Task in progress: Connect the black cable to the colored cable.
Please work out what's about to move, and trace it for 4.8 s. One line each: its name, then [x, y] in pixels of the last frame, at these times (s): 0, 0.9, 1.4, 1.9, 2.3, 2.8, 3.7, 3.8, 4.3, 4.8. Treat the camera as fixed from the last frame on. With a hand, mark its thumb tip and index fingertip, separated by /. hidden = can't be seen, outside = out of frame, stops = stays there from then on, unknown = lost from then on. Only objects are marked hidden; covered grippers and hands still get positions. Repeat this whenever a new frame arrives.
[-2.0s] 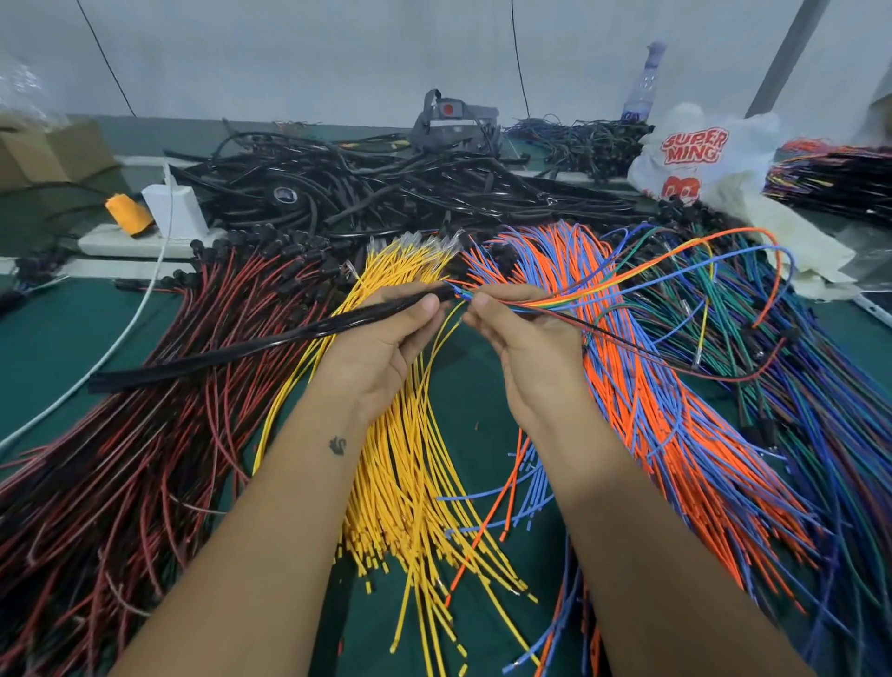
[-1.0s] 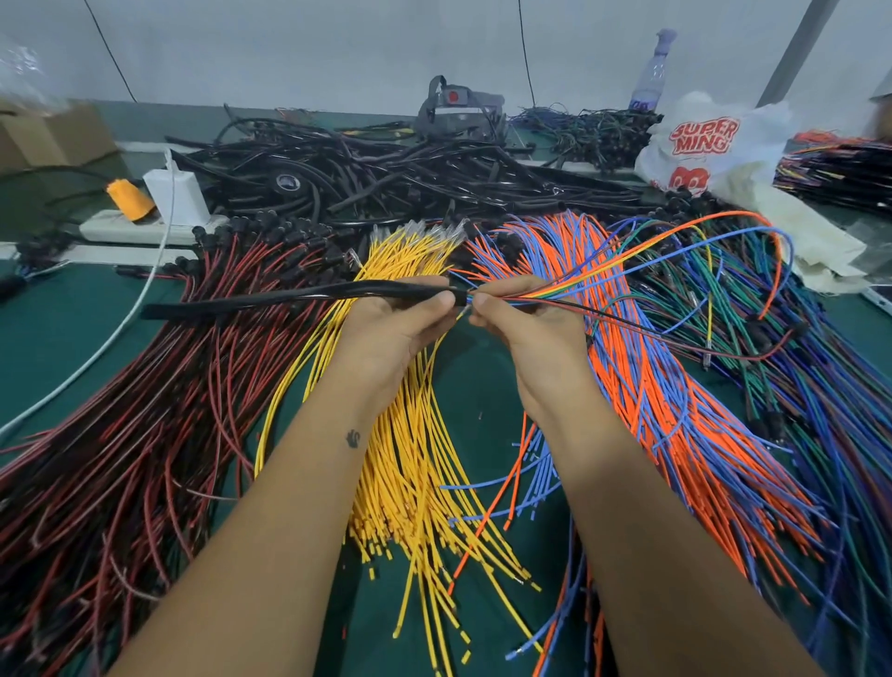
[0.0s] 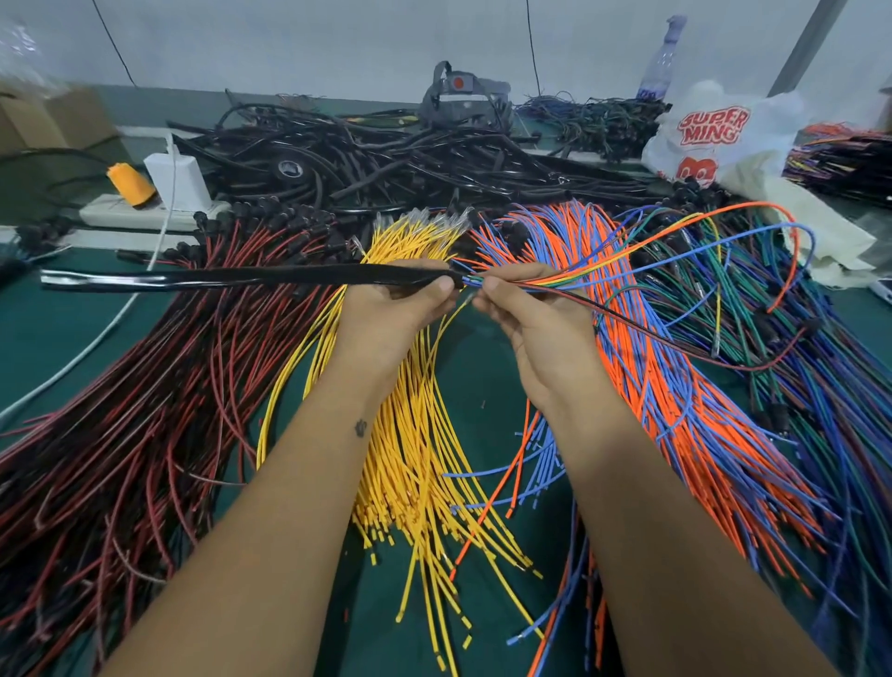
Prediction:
black cable sleeve: [258, 276] [292, 288] [309, 279] [317, 272] [320, 269] [306, 289] [299, 288] [310, 284] [288, 276] [282, 266]
bundle of multicolored wires: [578, 275] [576, 274] [579, 275] [581, 274] [584, 271] [580, 269] [577, 270] [570, 274] [544, 277] [538, 286]
left hand: [445, 288]/[448, 272] [447, 285]/[449, 274] [448, 280]/[451, 271] [446, 278]/[447, 267] [453, 289]/[456, 278] [460, 294]/[460, 274] [452, 289]/[453, 275] [459, 292]/[461, 276] [428, 272]/[427, 272] [419, 266]/[401, 251]
right hand: [484, 285]/[491, 278] [475, 293]/[477, 282] [478, 294]/[481, 288] [479, 296]/[508, 302] [481, 297]/[492, 291] [475, 291]/[483, 282] [503, 271]/[508, 269] [490, 276]/[492, 270] [542, 254]/[527, 263] [538, 252]/[515, 280]

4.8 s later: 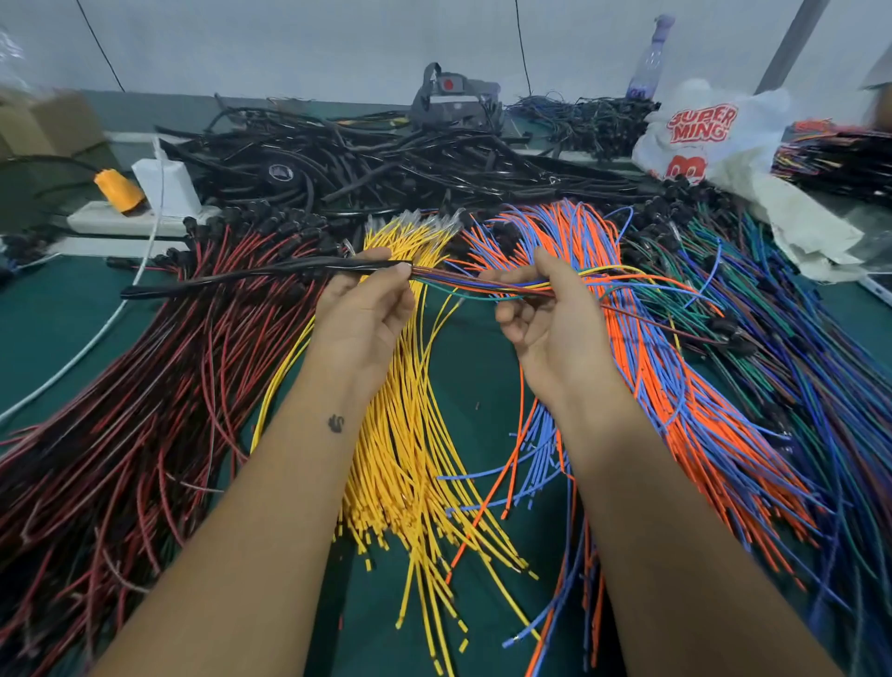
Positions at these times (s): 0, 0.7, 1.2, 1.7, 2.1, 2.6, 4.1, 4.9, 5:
black cable sleeve: [272, 271] [281, 273] [288, 261] [292, 264] [299, 256] [292, 270] [271, 281] [300, 265] [296, 269]
bundle of multicolored wires: [530, 286] [534, 275] [531, 282] [537, 280] [536, 276] [547, 278] [545, 275] [543, 288] [544, 286]
left hand: [410, 268]/[392, 253] [428, 271]/[420, 259] [408, 259]/[396, 249] [465, 305]/[469, 280] [402, 259]/[400, 254] [432, 276]/[430, 266] [404, 260]/[396, 256] [451, 285]/[448, 267] [448, 282]/[445, 263]
right hand: [529, 252]/[506, 281] [543, 247]/[520, 259] [519, 254]/[499, 267] [507, 258]/[504, 262] [516, 258]/[512, 261] [499, 261]/[488, 262] [524, 250]/[510, 254] [477, 264]/[461, 258] [476, 265]/[461, 258]

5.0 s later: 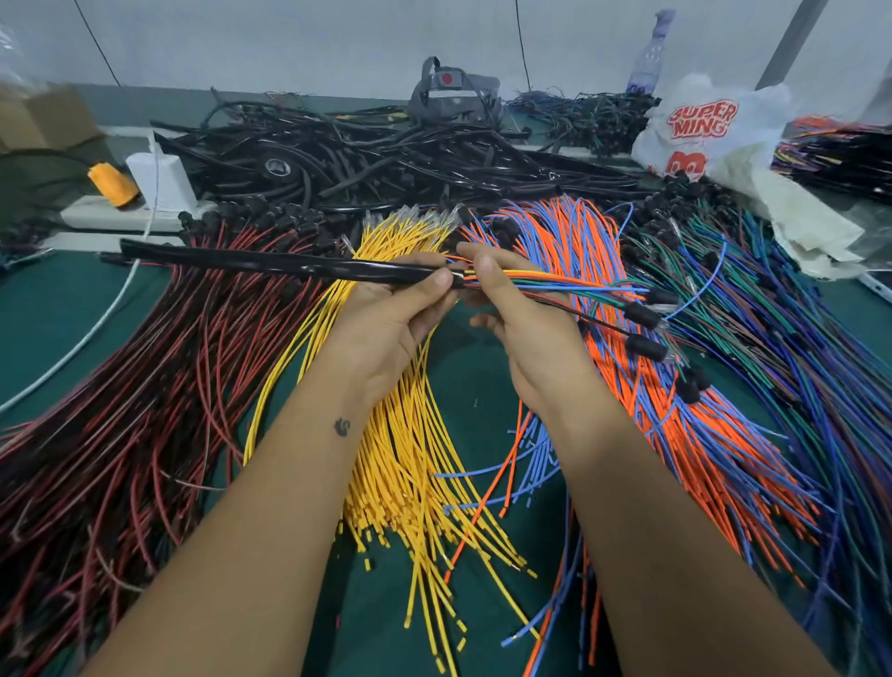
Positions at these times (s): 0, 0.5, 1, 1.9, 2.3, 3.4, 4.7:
black cable sleeve: [293, 264] [285, 277] [293, 269] [268, 279] [219, 296] [246, 281] [239, 283]
bundle of multicolored wires: [544, 282] [525, 273] [524, 278] [478, 255] [438, 239] [464, 259] [448, 265]
left hand: [447, 277]/[443, 259] [427, 268]/[422, 253] [445, 277]/[439, 265] [414, 260]/[404, 248] [383, 252]/[363, 246] [400, 258]/[384, 248] [398, 251]/[401, 251]
right hand: [475, 261]/[460, 253] [494, 263]/[495, 260] [469, 269]/[470, 270] [492, 261]/[478, 252] [523, 238]/[485, 266] [540, 249]/[532, 235] [492, 268]/[490, 248]

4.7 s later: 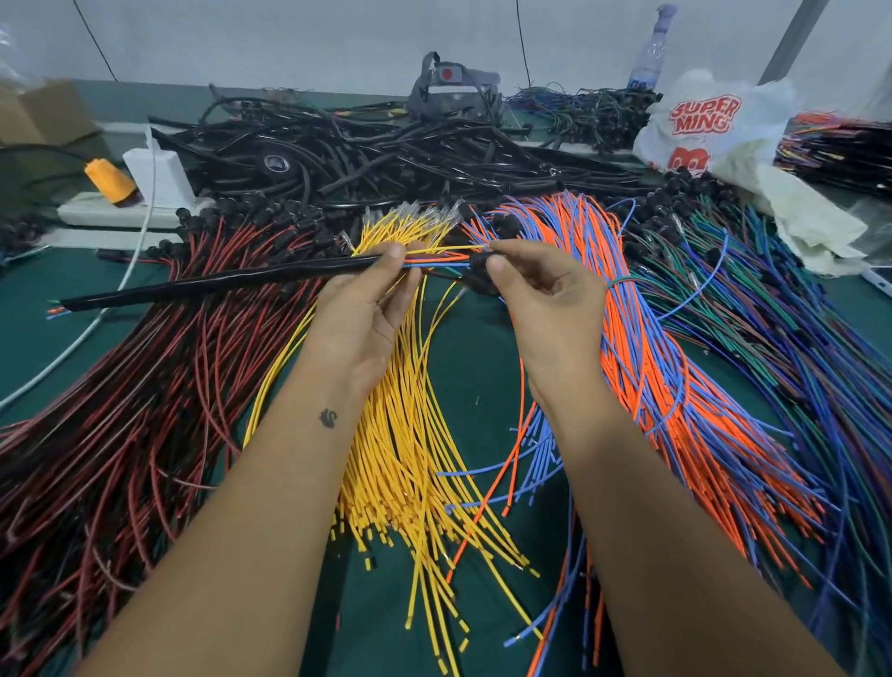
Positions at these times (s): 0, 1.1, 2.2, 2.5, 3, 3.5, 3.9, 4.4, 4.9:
black cable sleeve: [237, 279] [250, 273] [257, 261] [238, 270] [251, 262] [267, 258] [241, 263] [255, 267] [227, 270]
bundle of multicolored wires: [449, 261] [453, 268] [458, 268] [453, 263] [453, 269] [459, 270] [440, 267] [454, 266] [431, 257]
left hand: [399, 247]/[401, 247] [395, 248]/[399, 254] [415, 266]/[397, 241] [409, 259]/[384, 243] [415, 262]/[387, 243] [428, 262]/[411, 249] [394, 248]/[378, 244] [417, 258]/[398, 245] [385, 239]/[395, 240]
right hand: [493, 265]/[491, 244] [518, 249]/[506, 237] [511, 261]/[512, 263] [516, 255]/[512, 253] [498, 264]/[492, 254] [496, 250]/[492, 244] [493, 253]/[479, 245] [498, 268]/[492, 249] [502, 257]/[493, 255]

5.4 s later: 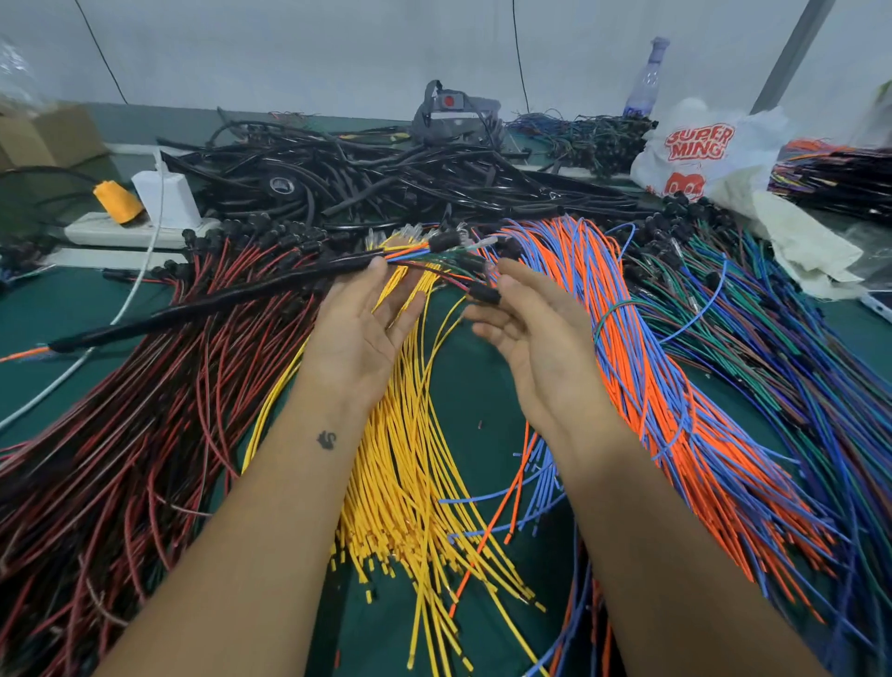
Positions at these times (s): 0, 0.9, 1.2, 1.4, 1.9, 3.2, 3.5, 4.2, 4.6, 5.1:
black cable sleeve: [223, 300] [213, 325] [232, 311] [242, 306] [220, 308] [313, 304] [338, 297] [306, 299] [279, 231] hidden
bundle of multicolored wires: [435, 257] [444, 265] [448, 270] [450, 274] [438, 278] [509, 289] [532, 293] [499, 296] [516, 301] outside
left hand: [382, 261]/[383, 252] [393, 270]/[386, 250] [403, 271]/[405, 259] [408, 270]/[412, 260] [421, 280]/[420, 266] [419, 279]/[423, 271] [443, 290]/[447, 280] [439, 294]/[444, 280] [429, 260]/[444, 299] [32, 7]/[68, 14]
right hand: [499, 280]/[494, 267] [507, 281]/[503, 274] [503, 293]/[495, 271] [490, 291]/[496, 272] [471, 294]/[477, 271] [580, 251]/[550, 259] [569, 258]/[545, 267] [512, 268]/[491, 265] [522, 275]/[521, 286] [355, 75]/[300, 95]

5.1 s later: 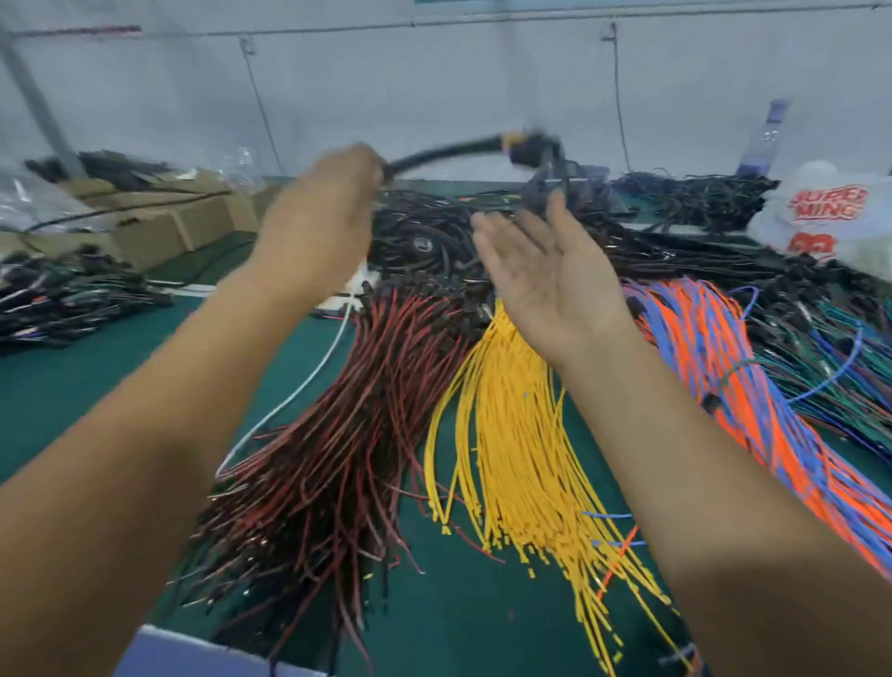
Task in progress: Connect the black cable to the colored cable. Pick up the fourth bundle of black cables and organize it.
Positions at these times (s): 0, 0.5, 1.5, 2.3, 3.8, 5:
black cable sleeve: [383, 170] [92, 419] [228, 394] stops
bundle of multicolored wires: [527, 147] [237, 327] [295, 326] stops
red and black wire with connector: hidden hidden [388, 347] [558, 185] [526, 370] [543, 408]
single yellow wire: hidden hidden hidden hidden [568, 489] [597, 460]
left hand: [366, 170]/[373, 167] [193, 371]/[180, 361] [401, 316]/[409, 322] [569, 165]/[578, 171] [531, 334]/[553, 344] [552, 354]/[575, 354]
right hand: [544, 195]/[497, 204] [486, 287]/[461, 291] [494, 394]/[476, 392] [463, 372]/[443, 370] [579, 409]/[581, 387] [602, 389]/[626, 403]

